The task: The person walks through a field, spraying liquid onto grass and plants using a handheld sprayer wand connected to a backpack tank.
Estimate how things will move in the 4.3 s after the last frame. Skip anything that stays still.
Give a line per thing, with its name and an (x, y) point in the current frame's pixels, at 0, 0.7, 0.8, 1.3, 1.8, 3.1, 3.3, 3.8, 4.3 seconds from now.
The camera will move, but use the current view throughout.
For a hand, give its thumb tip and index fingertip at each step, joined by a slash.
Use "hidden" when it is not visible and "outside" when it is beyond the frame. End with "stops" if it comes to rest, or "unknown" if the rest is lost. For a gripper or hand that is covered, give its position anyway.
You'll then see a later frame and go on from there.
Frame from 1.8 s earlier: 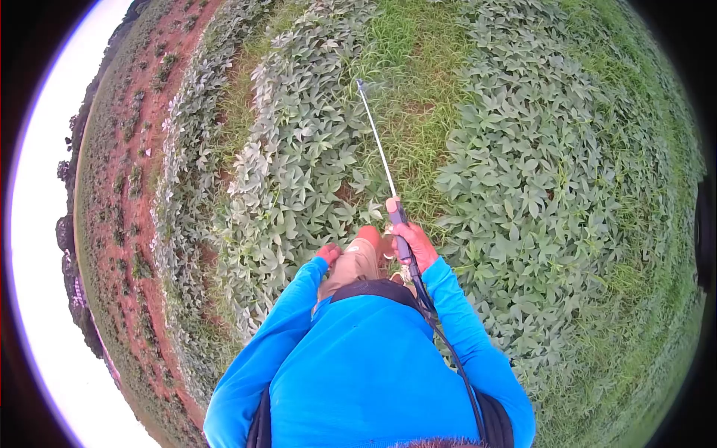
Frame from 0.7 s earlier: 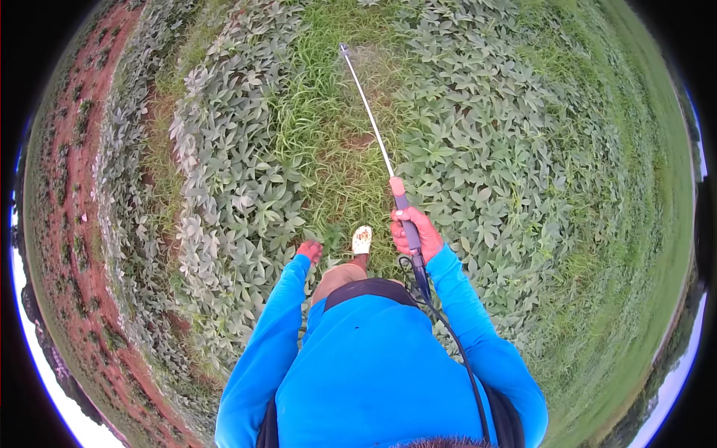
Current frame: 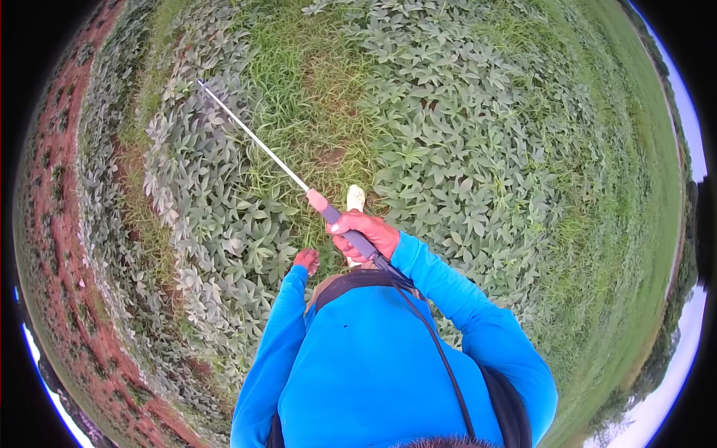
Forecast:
sprayer wand with grey handle: (303, 185) (431, 192) (453, 221) (526, 274) (478, 221) (358, 34) (357, 21) (282, 3) outside
left hand: (314, 251)/(317, 254) (314, 199)/(316, 204) (325, 200)/(327, 204) (348, 234)/(348, 237) (331, 217)/(331, 221) (277, 146)/(278, 152) (275, 142)/(274, 148) (290, 91)/(290, 99) (264, 62)/(266, 69)
right hand: (339, 228)/(338, 233) (459, 240)/(451, 249) (481, 270)/(470, 278) (530, 325)/(519, 302) (508, 266)/(490, 262) (362, 60)/(364, 68) (360, 46)/(363, 55) (305, 9)/(308, 14) outside

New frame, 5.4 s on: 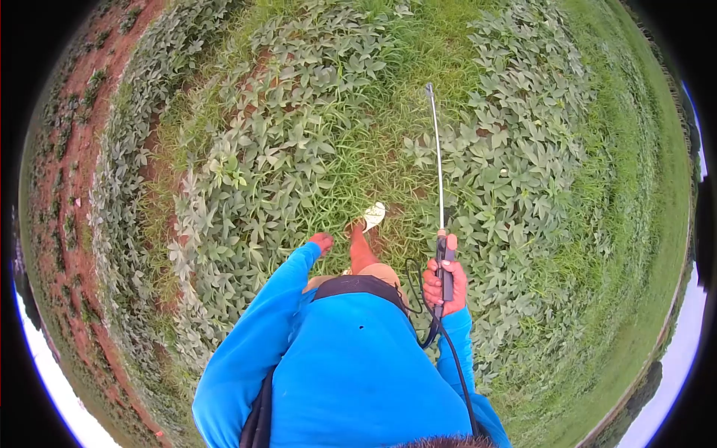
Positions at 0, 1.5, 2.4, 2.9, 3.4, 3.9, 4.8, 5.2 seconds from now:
sprayer wand with grey handle: (441, 220) (497, 128) (450, 15) (497, 48) (540, 59) (498, 22) outside outside
left hand: (332, 241)/(332, 242) (341, 159)/(338, 163) (387, 101)/(383, 108) (382, 95)/(380, 101) (400, 86)/(397, 92) (384, 82)/(382, 87) (422, 20)/(418, 25) (412, 21)/(409, 27)
right hand: (446, 262)/(438, 269) (483, 152)/(476, 160) (468, 43)/(464, 50) (501, 66)/(501, 75) (536, 72)/(532, 77) (509, 37)/(504, 40) outside (520, 3)/(519, 10)

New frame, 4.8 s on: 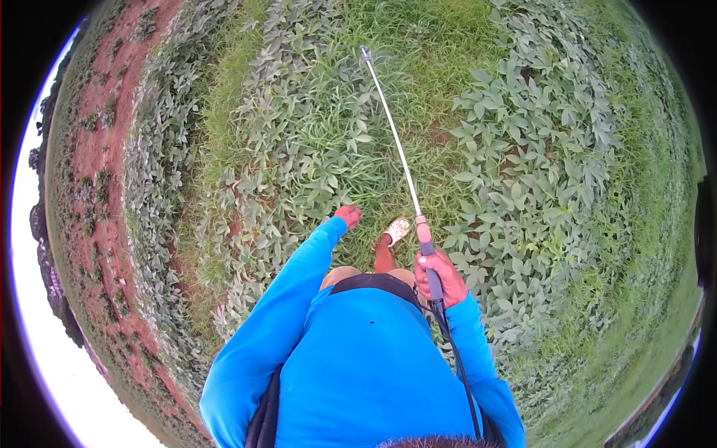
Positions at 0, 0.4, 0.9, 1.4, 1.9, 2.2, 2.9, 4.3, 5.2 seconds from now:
sprayer wand with grey handle: (417, 206) (489, 215) (515, 191) (461, 103) (421, 19) (465, 50) (590, 111) outside outside
left hand: (361, 213)/(359, 217) (350, 214)/(349, 221) (357, 191)/(356, 197) (382, 149)/(379, 155) (372, 125)/(370, 131) (382, 132)/(380, 140) (406, 120)/(405, 125) (403, 32)/(401, 38) (404, 11)/(403, 17)
right hand: (424, 260)/(422, 263) (473, 258)/(471, 262) (492, 226)/(490, 231) (481, 142)/(475, 152) (447, 48)/(446, 58) (478, 80)/(477, 90) (581, 129)/(572, 132) outside outside

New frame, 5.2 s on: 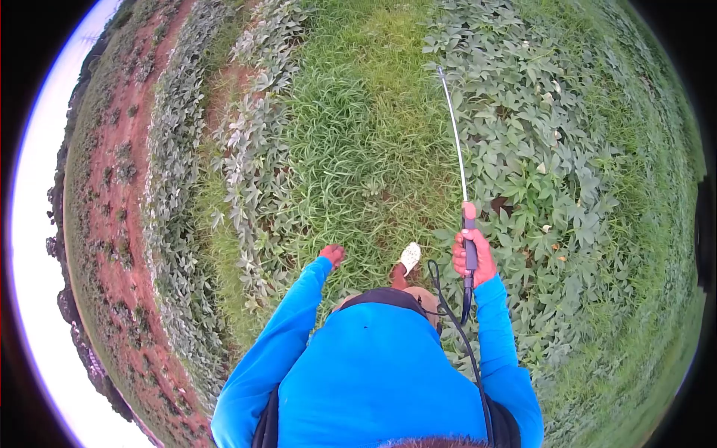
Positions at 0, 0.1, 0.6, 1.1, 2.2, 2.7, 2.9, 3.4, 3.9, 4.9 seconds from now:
sprayer wand with grey handle: (465, 194) (444, 192) (362, 228) (326, 129) (397, 91) (302, 56) (307, 37) (374, 15) outside outside
left hand: (343, 249)/(344, 252) (342, 247)/(343, 251) (332, 257)/(333, 260) (336, 228)/(337, 234) (351, 216)/(351, 219) (336, 170)/(339, 175) (330, 164)/(334, 170) (335, 153)/(336, 158) (325, 113)/(327, 119) (316, 55)/(317, 63)
right hand: (466, 233)/(464, 242) (452, 228)/(449, 239) (394, 260)/(397, 270) (349, 160)/(352, 171) (406, 117)/(407, 128) (329, 62)/(327, 73) (327, 47)/(326, 56) (378, 28)/(381, 37) (379, 3)/(383, 11) outside

